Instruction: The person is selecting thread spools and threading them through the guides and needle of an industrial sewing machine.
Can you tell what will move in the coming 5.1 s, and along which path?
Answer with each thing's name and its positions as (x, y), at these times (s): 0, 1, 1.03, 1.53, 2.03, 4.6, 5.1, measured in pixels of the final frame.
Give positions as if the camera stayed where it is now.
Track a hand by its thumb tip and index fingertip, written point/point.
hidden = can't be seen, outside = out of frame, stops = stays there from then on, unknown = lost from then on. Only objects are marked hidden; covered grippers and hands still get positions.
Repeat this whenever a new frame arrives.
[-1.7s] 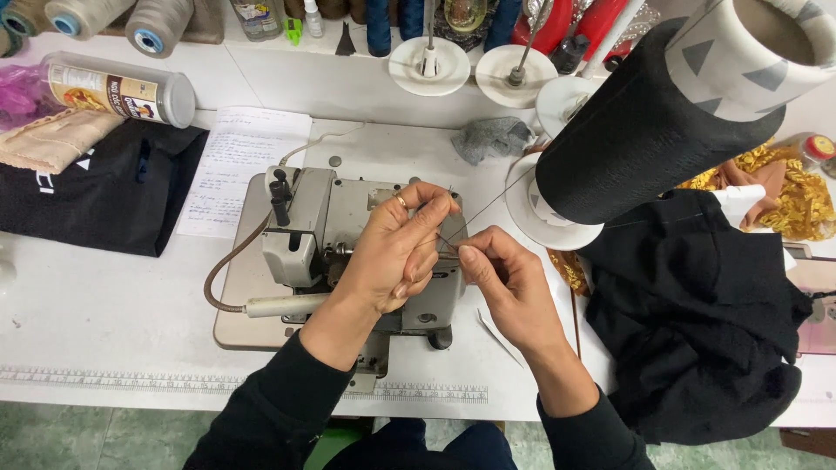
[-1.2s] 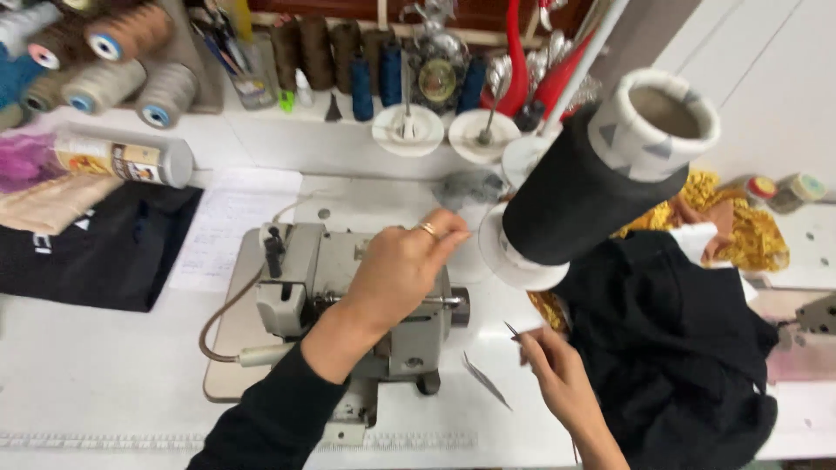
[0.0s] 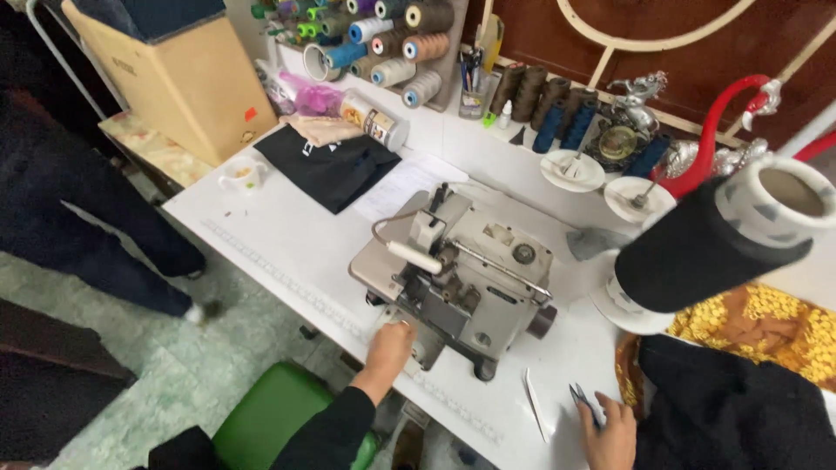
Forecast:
left hand: (407, 335)/(410, 342) outside outside outside outside unknown
right hand: (581, 406)/(597, 392) outside outside outside outside unknown

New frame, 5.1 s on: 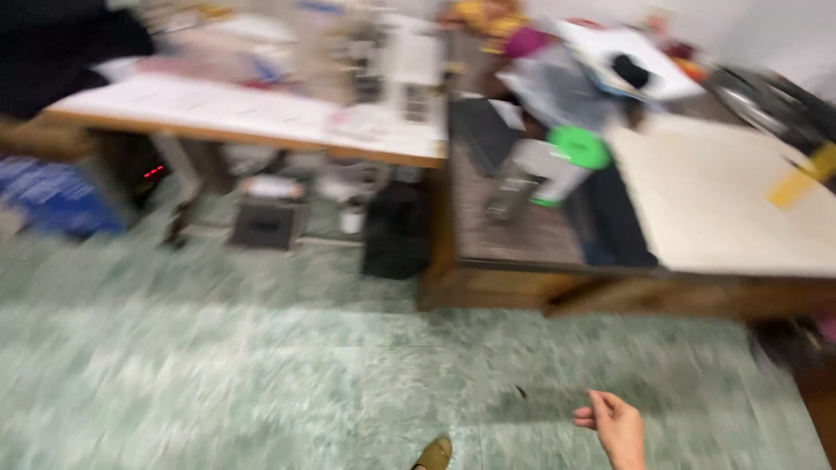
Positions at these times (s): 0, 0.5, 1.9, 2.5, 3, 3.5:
wooden cabinet door: (614, 299) (614, 299) (614, 299) (644, 327) (673, 353) (715, 347)
right hand: (592, 395)/(584, 400) (683, 435)/(669, 436) outside outside (826, 367)/(806, 363) (785, 367)/(764, 362)

